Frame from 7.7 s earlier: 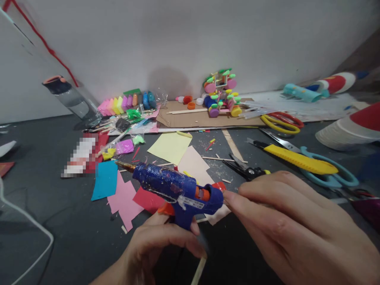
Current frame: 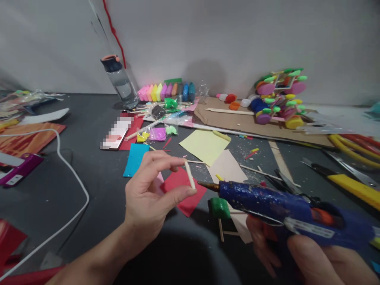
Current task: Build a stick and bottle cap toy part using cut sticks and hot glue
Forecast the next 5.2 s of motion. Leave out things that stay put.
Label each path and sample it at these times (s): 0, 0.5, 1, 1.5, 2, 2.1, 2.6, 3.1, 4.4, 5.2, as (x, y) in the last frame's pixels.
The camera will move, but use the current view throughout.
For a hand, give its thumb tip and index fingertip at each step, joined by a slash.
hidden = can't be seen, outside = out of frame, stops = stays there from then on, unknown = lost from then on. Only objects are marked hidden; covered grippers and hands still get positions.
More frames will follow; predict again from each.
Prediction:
blue hot glue gun: hidden (236, 170) (166, 177) (157, 167) stops
short wooden stick: (190, 176) (212, 254) (146, 180) (222, 217) (230, 227) (231, 229) (229, 225) (228, 224) (228, 225) (226, 226)
short wooden stick: (232, 234) (232, 234) (232, 234) (232, 234) (232, 234) (239, 233) (239, 223) (233, 223) (231, 223) (230, 224)
left hand: (195, 182)/(187, 160) (236, 280)/(212, 225) (159, 197)/(134, 161) (218, 219)/(219, 202) (224, 229)/(232, 215) (226, 234)/(232, 217) (226, 231)/(226, 215) (227, 230)/(225, 214) (226, 228)/(226, 214) (231, 234)/(230, 216)

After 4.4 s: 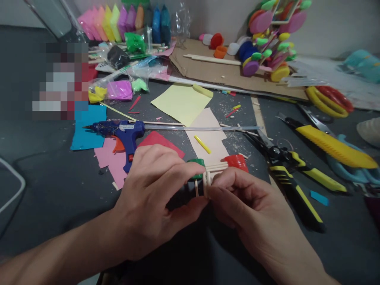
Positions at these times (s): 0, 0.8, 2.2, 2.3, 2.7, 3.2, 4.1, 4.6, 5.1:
short wooden stick: (205, 184) (202, 186) (200, 185) (199, 185) (196, 184) (194, 178) (221, 182) (215, 179) (216, 178)
short wooden stick: (208, 181) (207, 182) (204, 184) (203, 184) (200, 183) (198, 178) (221, 181) (215, 179) (216, 179)
stick axle with green and red bottle caps: (216, 167) (216, 167) (216, 167) (216, 167) (216, 167) (217, 165) (213, 149) stops
left hand: (202, 188)/(203, 174) (207, 192)/(207, 175) (205, 191)/(204, 176) (206, 191)/(202, 177) (206, 190)/(202, 178) (200, 184)/(197, 166) (223, 188)/(217, 177) (218, 188)/(212, 171) (212, 182)/(212, 175)
right hand: (207, 183)/(218, 205) (203, 182)/(210, 202) (215, 195)/(204, 182) (217, 197)/(205, 184) (212, 195)/(199, 186) (220, 167)/(215, 165) (247, 187)/(238, 184) (233, 187)/(228, 180) (224, 181)/(222, 175)

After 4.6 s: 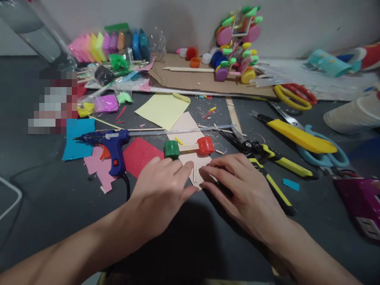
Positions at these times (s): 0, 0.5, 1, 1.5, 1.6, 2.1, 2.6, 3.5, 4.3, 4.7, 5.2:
short wooden stick: (194, 175) (194, 174) (195, 174) (194, 177) (194, 178) (195, 176) (195, 175) (197, 174) (205, 178) (254, 183) (234, 187)
short wooden stick: (196, 175) (196, 174) (196, 174) (196, 177) (196, 178) (196, 176) (197, 175) (199, 174) (208, 178) (256, 184) (237, 187)
left hand: (196, 183)/(191, 168) (191, 178)/(193, 172) (190, 179)/(192, 181) (191, 178)/(191, 183) (192, 180)/(191, 181) (192, 177)/(191, 178) (191, 180)/(193, 178) (190, 175)/(193, 167) (183, 183)/(189, 182) (183, 174)/(186, 172) unknown
right hand: (206, 179)/(202, 174) (200, 175)/(199, 170) (199, 174)/(198, 173) (200, 173)/(198, 175) (200, 177)/(197, 175) (200, 176)/(200, 178) (199, 175)/(199, 178) (200, 176)/(199, 169) (207, 181)/(205, 169) (239, 188)/(237, 172) (268, 192)/(246, 178)

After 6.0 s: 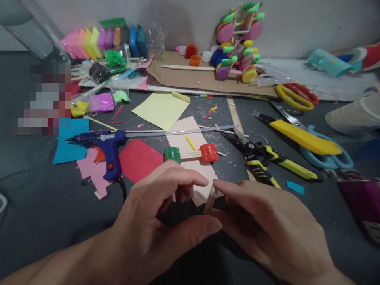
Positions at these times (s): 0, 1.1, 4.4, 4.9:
short wooden stick: (209, 199) (206, 216) (180, 258) hidden
short wooden stick: (212, 200) (209, 216) (186, 259) hidden
left hand: (212, 219)/(208, 186) (225, 214)/(209, 209) unknown
right hand: (217, 207)/(212, 188) (213, 217)/(207, 199) (180, 276)/(176, 235) unknown

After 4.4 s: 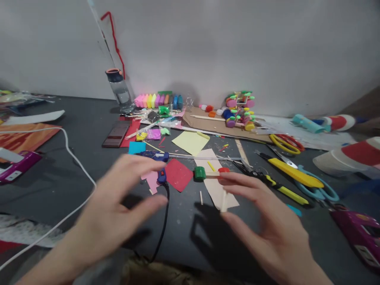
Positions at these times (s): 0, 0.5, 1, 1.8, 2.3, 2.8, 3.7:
blue hot glue gun: (157, 158) (157, 158) (157, 158) (157, 158) (157, 158) (157, 157) (221, 137)
short wooden stick: (223, 201) (189, 203) (172, 194) (151, 194) (146, 200) (136, 192) (154, 190)
short wooden stick: (226, 201) (192, 204) (174, 194) (153, 194) (147, 200) (138, 192) (157, 189)
left hand: (160, 195)/(164, 169) (188, 201)/(191, 188) (177, 204)/(173, 183) (150, 191)/(150, 186) (151, 195)/(151, 198) (141, 193)/(142, 184) (161, 193)/(160, 183)
right hand: (223, 208)/(221, 193) (194, 211)/(192, 190) (180, 201)/(171, 187) (151, 202)/(146, 180) (149, 207)/(141, 186) (156, 170)/(167, 168) (204, 156)/(209, 157)

